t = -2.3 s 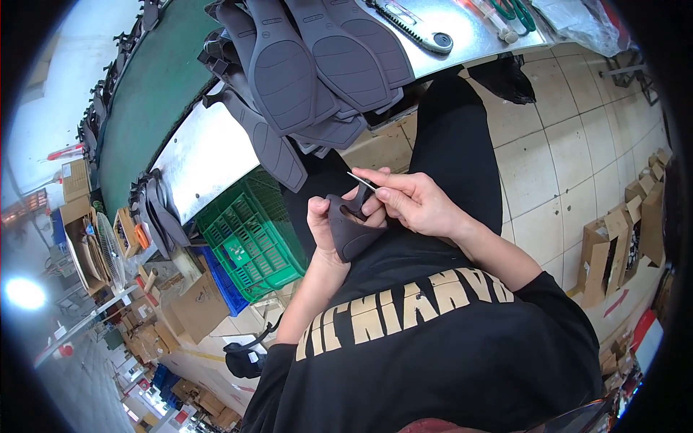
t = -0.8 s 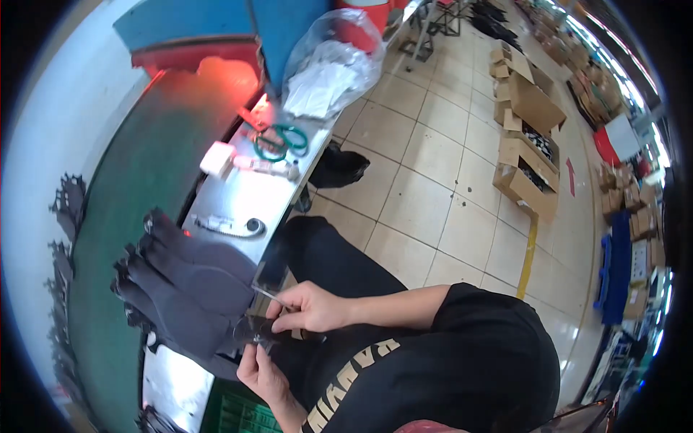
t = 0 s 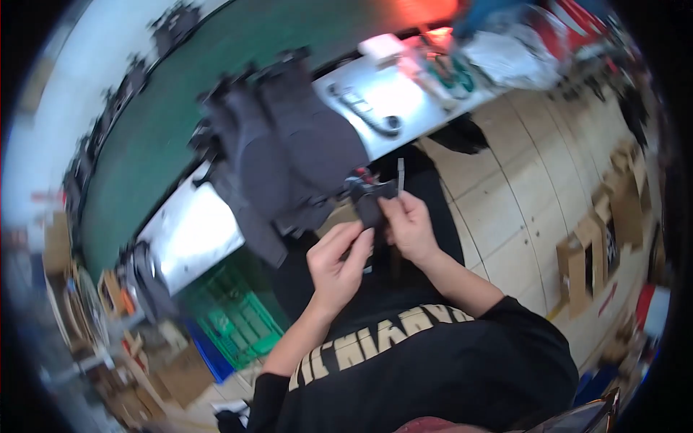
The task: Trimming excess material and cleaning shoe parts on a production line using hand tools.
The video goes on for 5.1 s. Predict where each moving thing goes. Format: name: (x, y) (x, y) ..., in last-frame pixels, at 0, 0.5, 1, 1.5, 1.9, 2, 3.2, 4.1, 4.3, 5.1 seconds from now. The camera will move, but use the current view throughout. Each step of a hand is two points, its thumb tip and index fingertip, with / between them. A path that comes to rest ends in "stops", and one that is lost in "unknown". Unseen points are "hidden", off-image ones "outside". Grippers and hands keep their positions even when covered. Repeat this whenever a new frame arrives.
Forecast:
dark grey rubber shoe sole: (369, 209) (151, 277) (137, 297) stops
dark grey rubber shoe sole: (250, 222) (250, 222) (250, 222) (247, 229) (254, 290) (288, 300) (330, 297) (335, 300) (337, 299) (334, 310)
thin metal file with wooden handle: (402, 195) (412, 223) (400, 223) (381, 248) (353, 267) (335, 278) (361, 288) (366, 281) stops
left hand: (367, 237)/(364, 228) (151, 279)/(149, 267) (140, 263)/(120, 273) (215, 190)/(204, 181) (231, 266)/(214, 256) (259, 272)/(245, 260) (334, 298)/(343, 266) (343, 308)/(343, 292) (345, 308)/(344, 292) (333, 299)/(350, 286)
right hand: (380, 201)/(373, 212) (395, 189)/(389, 203) (390, 201)/(373, 194) (370, 254)/(351, 243) (335, 286)/(316, 254) (325, 300)/(310, 272) (359, 288)/(336, 245) (356, 279)/(333, 259) (357, 278)/(334, 260) (361, 286)/(335, 258)

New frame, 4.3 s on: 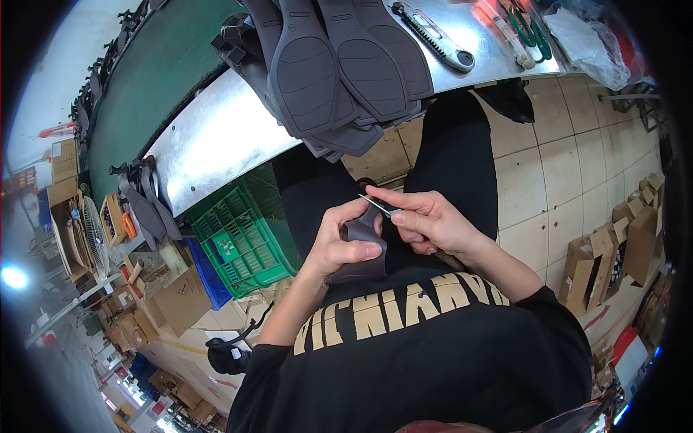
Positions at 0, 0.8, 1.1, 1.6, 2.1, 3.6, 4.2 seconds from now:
dark grey rubber shoe sole: (363, 236) (357, 248) (356, 250) (365, 240) (367, 240) (372, 216) (362, 210)
thin metal file with wooden handle: (405, 223) (402, 227) (406, 222) (404, 229) (416, 225) (459, 201) (409, 197)
left hand: (375, 251)/(374, 230) (363, 237)/(382, 224) (358, 240)/(379, 233) (378, 246)/(381, 225) (381, 254)/(381, 232) (390, 242)/(390, 174) (378, 227)/(341, 141)
right hand: (394, 217)/(370, 190) (395, 227)/(371, 188) (397, 222)/(374, 193) (397, 227)/(373, 186) (407, 220)/(379, 189) (435, 171)/(405, 147) (380, 222)/(373, 182)

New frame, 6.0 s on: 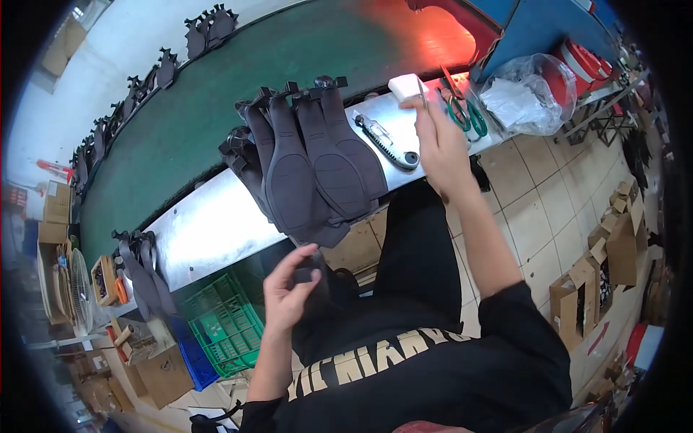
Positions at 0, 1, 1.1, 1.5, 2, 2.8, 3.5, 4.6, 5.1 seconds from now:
dark grey rubber shoe sole: (312, 284) (302, 290) (307, 298) (326, 297) (327, 299) (326, 301) (325, 302) (315, 300) (316, 297)
thin metal file with wooden handle: (430, 121) (410, 127) stops
black and silver utility knife: (386, 143) (417, 114) (417, 175) (364, 286) (363, 287) (362, 287) (359, 288) (354, 286) (367, 279)
left hand: (320, 275)/(308, 243) (329, 297)/(314, 283) (331, 304)/(315, 288) (350, 309)/(331, 292) (351, 311)/(333, 294) (348, 314)/(333, 295) (348, 313)/(329, 296) (335, 312)/(327, 294) (337, 302)/(327, 291)
right hand: (412, 129)/(404, 125) (402, 123)/(401, 93) (408, 176)/(396, 138) (356, 294)/(334, 265) (354, 294)/(336, 268) (354, 294)/(335, 270) (352, 296)/(332, 272) (346, 292)/(327, 269) (348, 287)/(327, 270)

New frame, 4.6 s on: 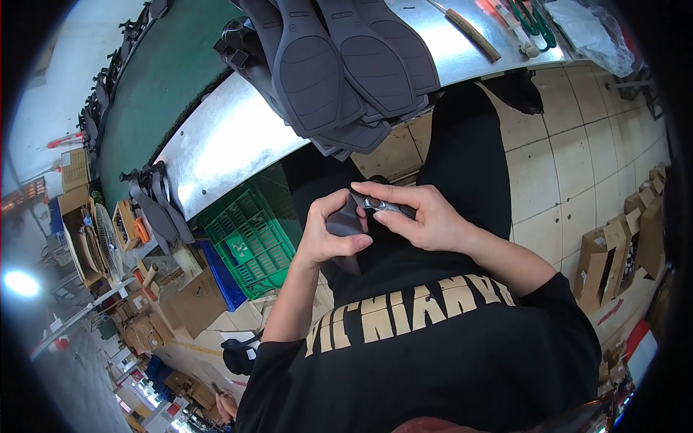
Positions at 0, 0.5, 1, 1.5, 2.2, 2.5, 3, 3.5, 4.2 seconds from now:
dark grey rubber shoe sole: (344, 224) (346, 221) (348, 223) (353, 226) (356, 223) (358, 223) (361, 222) (353, 221) (347, 223)
black and silver utility knife: (392, 208) (409, 199) (403, 204) (404, 204) (405, 204) (406, 204) (402, 204) (395, 205) (456, 80)
left hand: (368, 241)/(359, 216) (371, 227)/(359, 212) (374, 231)/(363, 216) (382, 236)/(366, 216) (385, 233)/(366, 215) (388, 234)/(368, 215) (388, 232)/(363, 217) (372, 220)/(359, 212) (369, 232)/(368, 208)

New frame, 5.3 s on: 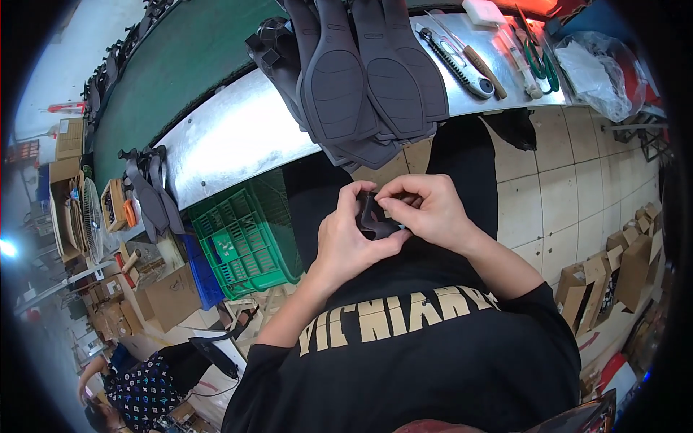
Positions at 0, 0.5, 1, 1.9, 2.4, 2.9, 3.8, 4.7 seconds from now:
dark grey rubber shoe sole: (375, 221) (391, 221) (382, 224) (359, 234) (357, 235) (352, 237) (361, 236) (364, 228)
left hand: (404, 236)/(370, 187) (405, 234)/(379, 184) (404, 238)/(376, 188) (350, 204)/(363, 181) (347, 201)/(362, 189) (342, 206)/(360, 194) (348, 203)/(356, 188) (375, 232)/(365, 176)
right hand: (387, 204)/(382, 199) (396, 202)/(398, 198) (404, 183)/(403, 191) (358, 206)/(356, 205) (356, 209)/(359, 208) (356, 214)/(360, 209) (360, 211)/(359, 208) (365, 206)/(361, 201)

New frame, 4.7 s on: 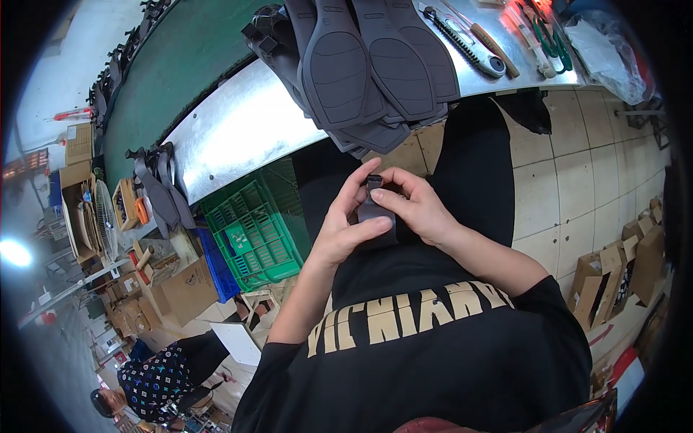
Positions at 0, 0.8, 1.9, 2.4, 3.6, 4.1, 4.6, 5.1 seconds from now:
dark grey rubber shoe sole: (376, 216) (371, 204) (367, 228) (368, 239) (377, 262) (373, 259) stops
thin metal file with wooden handle: (483, 36) (483, 36) (488, 17) (410, 241) (403, 245) (404, 242) (403, 246) (404, 249)
left hand: (386, 220)/(375, 162) (397, 210)/(365, 158) (383, 244)/(378, 185) (382, 253)/(386, 205) (397, 278)/(391, 236) (393, 273)/(389, 237) (384, 270)/(387, 239) (393, 269)/(389, 241)
right hand: (376, 194)/(372, 188) (414, 210)/(416, 206) (485, 18)/(471, 1) (409, 240)/(381, 198) (398, 248)/(373, 224) stops

